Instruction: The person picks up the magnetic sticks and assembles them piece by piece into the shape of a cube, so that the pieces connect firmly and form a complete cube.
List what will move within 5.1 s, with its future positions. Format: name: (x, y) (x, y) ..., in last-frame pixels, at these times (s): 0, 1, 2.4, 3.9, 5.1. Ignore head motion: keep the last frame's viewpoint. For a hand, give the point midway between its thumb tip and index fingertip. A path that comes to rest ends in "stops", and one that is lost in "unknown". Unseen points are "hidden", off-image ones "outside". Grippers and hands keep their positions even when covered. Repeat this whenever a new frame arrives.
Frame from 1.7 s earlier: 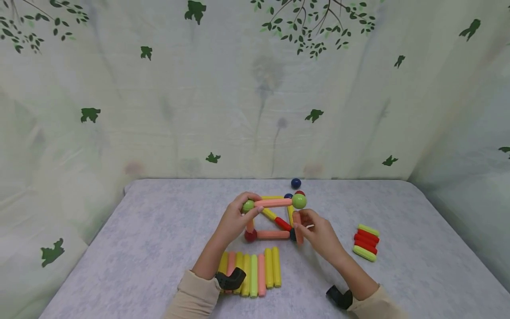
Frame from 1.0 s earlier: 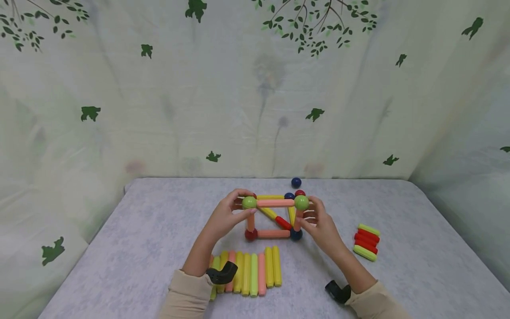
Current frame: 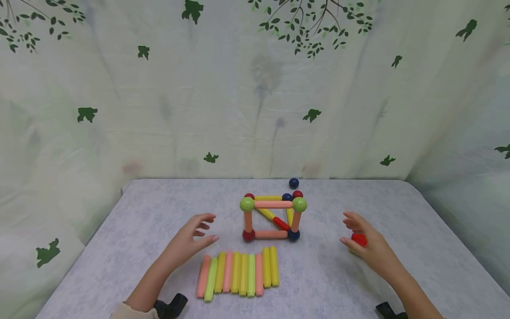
long pink magnetic stick: (296, 221) (296, 221) (296, 221) (296, 220) (277, 224)
long pink magnetic stick: (203, 276) (201, 265) (268, 228) (267, 218) (256, 208)
short green magnetic stick: (357, 251) (349, 247) (287, 232) (285, 229) (268, 225)
left hand: (211, 227) (199, 249) (256, 226) (247, 206) (237, 189)
right hand: (333, 227) (334, 246) (270, 232) (286, 214) (283, 201)

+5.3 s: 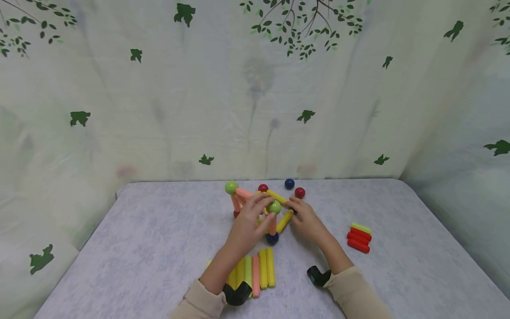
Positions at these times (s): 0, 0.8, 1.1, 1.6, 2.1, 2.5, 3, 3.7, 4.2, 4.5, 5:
long pink magnetic stick: (273, 226) (248, 221) stops
long yellow magnetic stick: (271, 268) (271, 268) (271, 268) (271, 268) (275, 274) (277, 229) (270, 203) stops
left hand: (262, 204) (246, 202) (243, 203) (243, 203) (242, 203) (242, 203) (242, 203) (251, 203) stops
right hand: (280, 209) (276, 226) (276, 231) (273, 231) (269, 268) (274, 231) (268, 204) (288, 185) (291, 195) (290, 189) (288, 198)

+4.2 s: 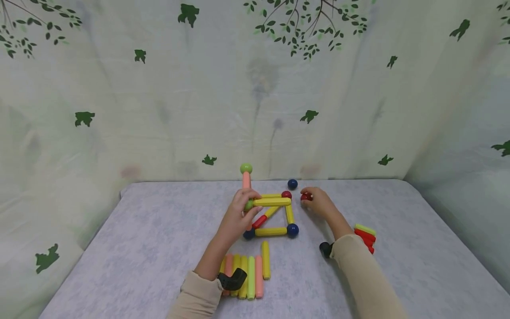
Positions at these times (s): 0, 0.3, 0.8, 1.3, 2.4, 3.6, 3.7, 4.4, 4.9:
long yellow magnetic stick: (266, 260) (266, 260) (266, 260) (266, 260) (297, 221) (295, 215) stops
long green magnetic stick: (213, 270) (213, 270) (213, 270) (213, 270) (213, 270) (213, 270) (213, 270) (206, 288) (211, 263)
short red magnetic stick: (371, 250) (371, 250) (371, 250) (371, 250) (371, 250) (371, 250) (369, 250) (362, 249) (338, 242)
left hand: (255, 203) (254, 203) (254, 203) (254, 203) (254, 203) (234, 205) (225, 212) (209, 273) (208, 249)
right hand: (294, 195) (293, 189) (292, 199) (269, 240) (285, 213) (302, 207) (314, 213) (346, 251) (322, 242)

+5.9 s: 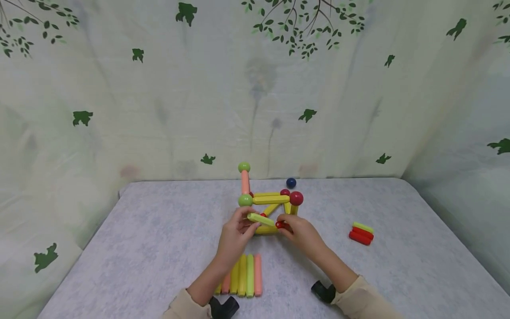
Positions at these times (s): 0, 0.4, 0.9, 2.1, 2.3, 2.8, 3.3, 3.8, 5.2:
magnetic stick and ball frame: (267, 210) (267, 210) (268, 210) (267, 210) (267, 209) (262, 201) (262, 198) (259, 197) (254, 199)
long pink magnetic stick: (248, 217) (248, 216) (248, 215) (249, 219) (247, 218) (237, 201) (236, 199) (235, 187) hidden
long yellow magnetic stick: (271, 199) (271, 199) (271, 199) (272, 198) (269, 198) (254, 193) (249, 192) (243, 185) (233, 180)
red magnetic ball: (296, 198) (296, 198) (296, 198) (296, 196) (294, 197) (273, 205) (271, 206) (255, 202) (233, 201)
long yellow magnetic stick: (294, 211) (294, 211) (294, 211) (295, 211) (293, 213) (272, 224) (270, 225) (256, 221) (236, 222)
long green magnetic stick: (261, 220) (266, 220) (267, 218) (266, 212) (263, 211) (249, 204) (243, 197) hidden hidden
short red magnetic stick: (282, 225) (285, 226) (284, 224) (284, 220) (281, 221) (262, 223) (261, 226) hidden hidden
long pink magnetic stick: (257, 276) (257, 276) (257, 276) (257, 276) (257, 276) (257, 276) (257, 276) (257, 276) (265, 243)
left hand: (251, 218) (256, 218) (245, 212) (245, 201) (242, 198) (230, 182) (260, 201) (253, 201) (230, 200)
right hand: (269, 228) (268, 226) (266, 223) (285, 204) (285, 200) (265, 208) (281, 204) (279, 218) (256, 245)

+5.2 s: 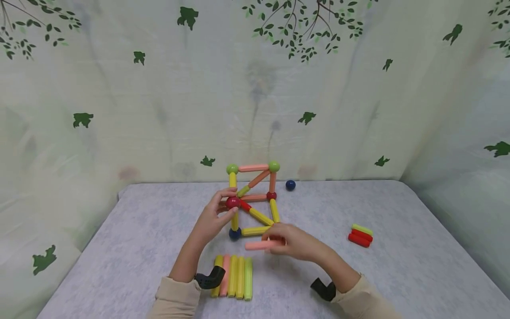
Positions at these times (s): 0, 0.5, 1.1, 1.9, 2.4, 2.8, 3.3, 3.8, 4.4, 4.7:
long pink magnetic stick: (265, 245) (259, 203) stops
blue magnetic ball: (290, 185) (290, 185) (291, 188) (292, 191) (292, 192) (284, 198) stops
long green magnetic stick: (249, 279) (249, 279) (249, 279) (249, 279) (249, 279) (249, 279) (249, 279) (253, 283) (283, 221) (282, 215)
left hand: (230, 201) (231, 201) (242, 205) stops
right hand: (256, 247) (249, 206) (276, 187) (282, 189) (284, 190) (276, 197) (263, 238) (245, 288) (271, 214) (272, 207)

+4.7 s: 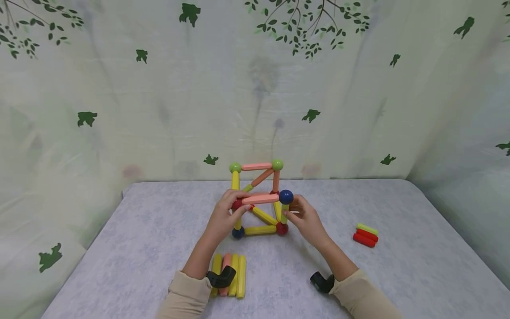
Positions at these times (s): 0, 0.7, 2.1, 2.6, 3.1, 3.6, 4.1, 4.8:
long yellow magnetic stick: (217, 267) (217, 267) (216, 258) (244, 214) (254, 218) (256, 220) (252, 230) (258, 224)
short red magnetic stick: (364, 241) (364, 241) (353, 238) (282, 218) (273, 225) stops
left hand: (243, 201) (239, 199) (213, 243) (234, 209) (243, 215) (247, 219) (252, 226) (253, 223)
right hand: (276, 206) (277, 202) (337, 238) (271, 221) (261, 227) stops

